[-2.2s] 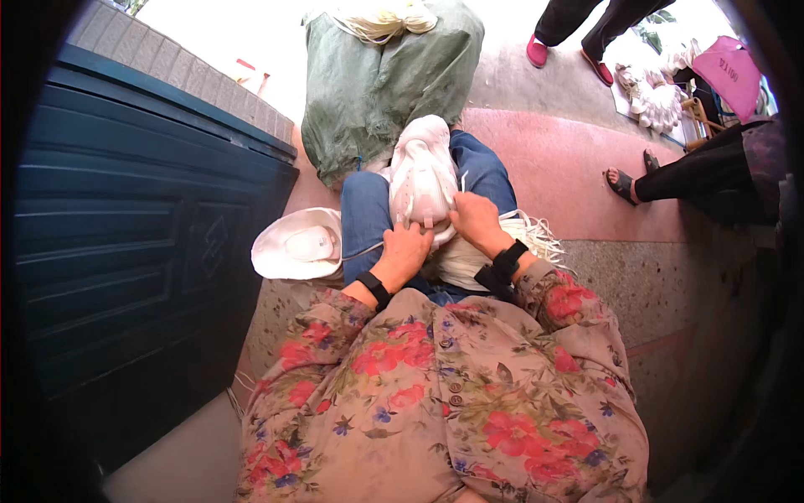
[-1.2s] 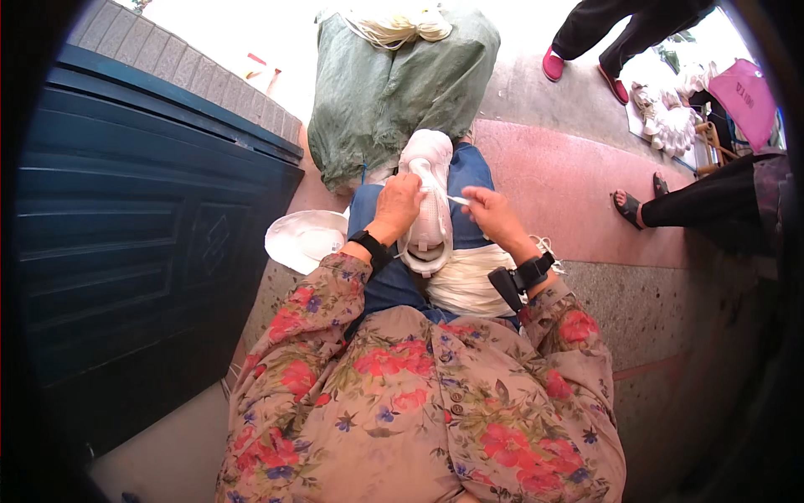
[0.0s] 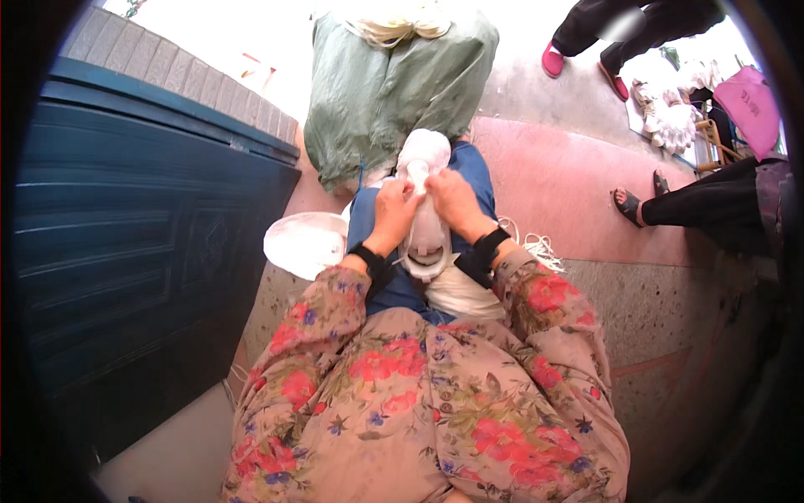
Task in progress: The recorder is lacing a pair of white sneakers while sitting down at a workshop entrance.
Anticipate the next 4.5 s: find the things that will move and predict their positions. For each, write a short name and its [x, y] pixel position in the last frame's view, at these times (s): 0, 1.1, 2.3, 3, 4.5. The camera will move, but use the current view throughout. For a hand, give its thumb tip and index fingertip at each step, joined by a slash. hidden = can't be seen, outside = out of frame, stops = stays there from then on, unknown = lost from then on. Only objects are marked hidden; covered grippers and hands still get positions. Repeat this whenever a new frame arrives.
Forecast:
flat white shoelace: [418, 187] [420, 184] [426, 199] [435, 191] [423, 195]
left hand: [421, 195]/[411, 188] [413, 195]/[415, 188] [116, 276]/[117, 271] [400, 201]/[401, 199] [433, 205]/[428, 208]
right hand: [433, 189]/[430, 186] [423, 189]/[419, 180] [669, 221]/[664, 214] [477, 229]/[471, 220] [441, 204]/[442, 199]

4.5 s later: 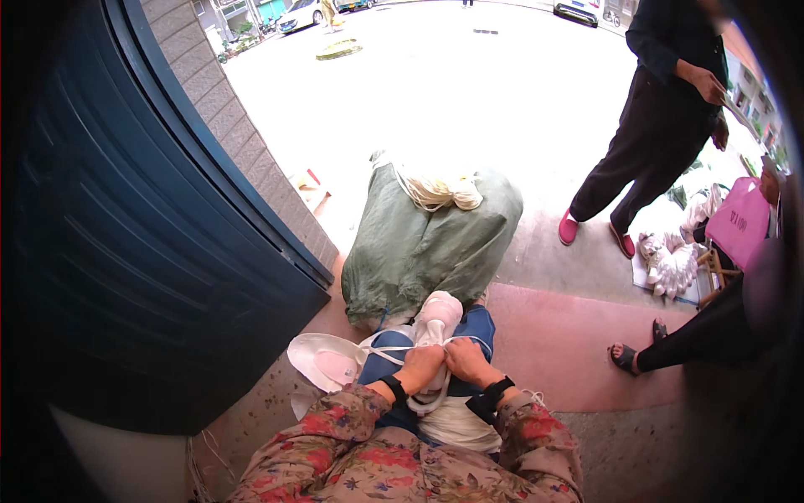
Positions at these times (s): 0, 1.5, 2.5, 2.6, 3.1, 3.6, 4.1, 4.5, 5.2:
white sneaker: [433, 342] [430, 354] [428, 350] [427, 350] [427, 352] [427, 348] [431, 357] stops
flat white shoelace: [433, 346] [457, 352] [430, 353] [430, 352] [426, 349] [410, 341] [429, 330] [433, 352] [431, 349]
left hand: [440, 355]/[435, 357] [432, 328]/[437, 318] [400, 346]/[397, 345] [400, 346]/[397, 345] [403, 346]/[402, 344] [400, 345]/[400, 342] [411, 351]/[409, 349] [411, 353]/[411, 353] [421, 364]/[415, 356]
right hand: [447, 356]/[448, 352] [660, 385]/[656, 388] [425, 373]/[435, 352] [426, 373]/[435, 353] [429, 371]/[435, 361] [415, 348]/[414, 342] [440, 335]/[439, 335] [458, 340]/[458, 336] [437, 355]/[434, 362]

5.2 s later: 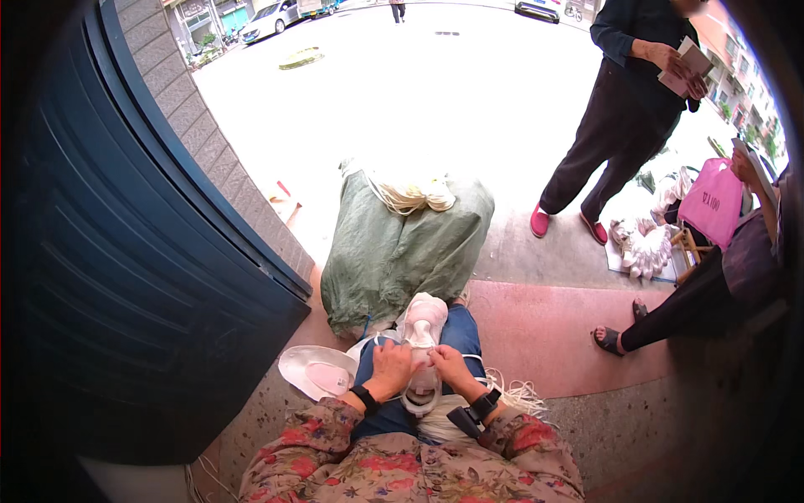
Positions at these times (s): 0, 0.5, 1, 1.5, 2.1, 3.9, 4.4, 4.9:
flat white shoelace: [423, 347] [418, 349] [415, 346] [439, 360] [432, 360] [447, 338] [438, 338] [433, 355]
left hand: [415, 362]/[408, 356] [405, 359]/[403, 352] [407, 359]/[408, 350] [458, 381]/[455, 376] [427, 361]/[432, 362] [426, 340]/[419, 332] [425, 340]/[416, 332] [241, 255]/[233, 269]
right hand: [429, 352]/[427, 360] [412, 354]/[417, 356] [412, 357]/[414, 355] [470, 376]/[470, 384] [436, 357]/[427, 354] unknown

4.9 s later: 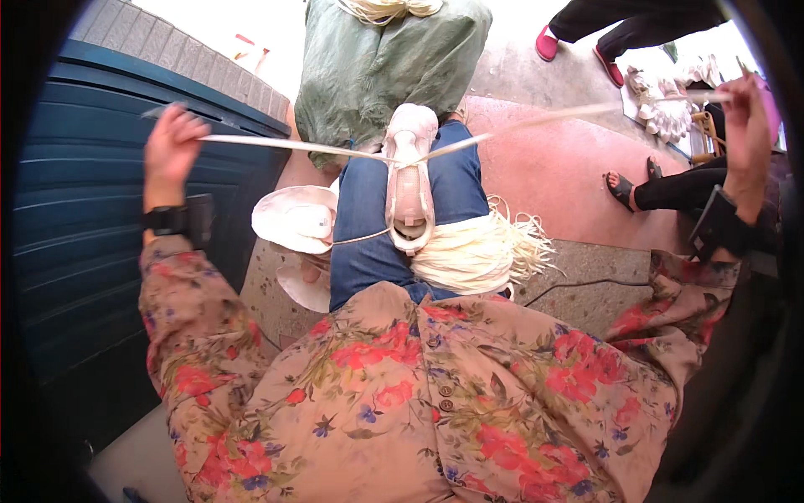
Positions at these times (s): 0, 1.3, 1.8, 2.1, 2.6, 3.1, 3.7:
flat white shoelace: [408, 163] [404, 171] [410, 170] [409, 171] [426, 171] [407, 162] [424, 171]
left hand: [179, 112]/[172, 130] [385, 176]/[384, 181] [393, 176]/[385, 179] [400, 191]/[389, 185] [418, 172]/[414, 171] [418, 139]/[414, 135] [392, 155]/[390, 153]
right hand: [736, 88]/[728, 73] [429, 180]/[427, 176] [432, 177]/[435, 176] [428, 184]/[437, 181] [432, 179]/[430, 172] [418, 171]/[416, 167] [634, 94]/[625, 102]

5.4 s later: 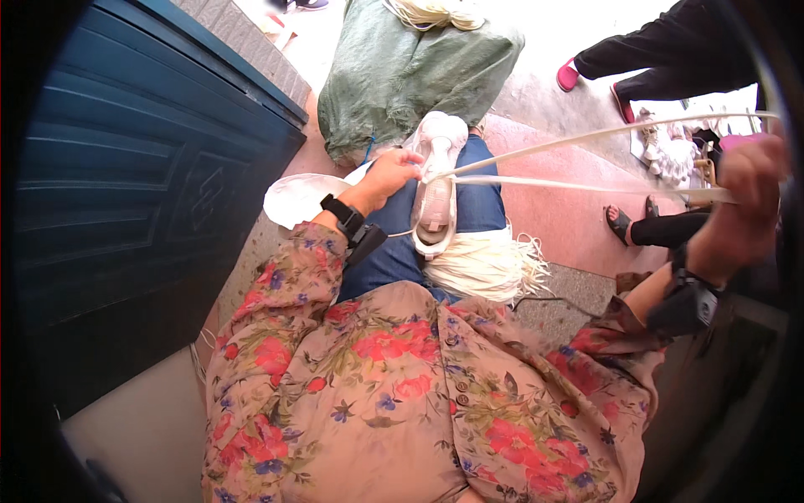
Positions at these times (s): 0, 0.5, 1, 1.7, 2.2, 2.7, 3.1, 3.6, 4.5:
flat white shoelace: [445, 176] [448, 176] [457, 170] [454, 179] [519, 144] [479, 159] [501, 123] [421, 174] [437, 181]
left hand: [419, 169]/[423, 161] [442, 162]/[434, 156] [423, 180]/[416, 179] [422, 170]/[425, 164] [462, 146]/[463, 151] outside outside outside [413, 195]/[416, 200]

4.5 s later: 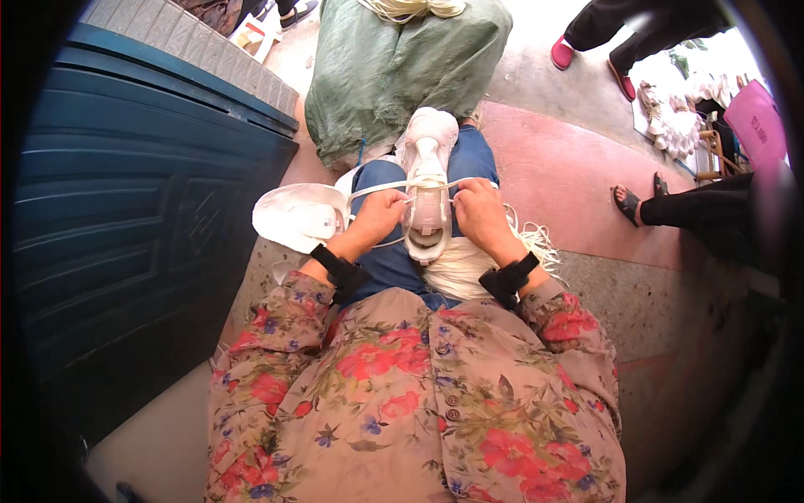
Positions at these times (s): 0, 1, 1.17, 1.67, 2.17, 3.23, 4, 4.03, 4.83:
flat white shoelace: [428, 185] [426, 187] [427, 184] [433, 184] [442, 182] [465, 204] [452, 211] [452, 212] [428, 185]
left hand: [406, 202]/[409, 206] [409, 198]/[399, 201] [418, 216]/[406, 208] [430, 206]/[432, 196] [434, 191]/[434, 187] [444, 170]/[442, 161] [451, 191]/[447, 182] [451, 190]/[447, 181] [404, 185]/[407, 181]
right hand: [457, 201]/[459, 200] [445, 198]/[454, 199] [440, 205]/[449, 205] [447, 209]/[451, 201] [449, 202]/[449, 196] [783, 257]/[778, 236] [449, 226]/[460, 230] [449, 225]/[460, 230] [431, 208]/[430, 200]

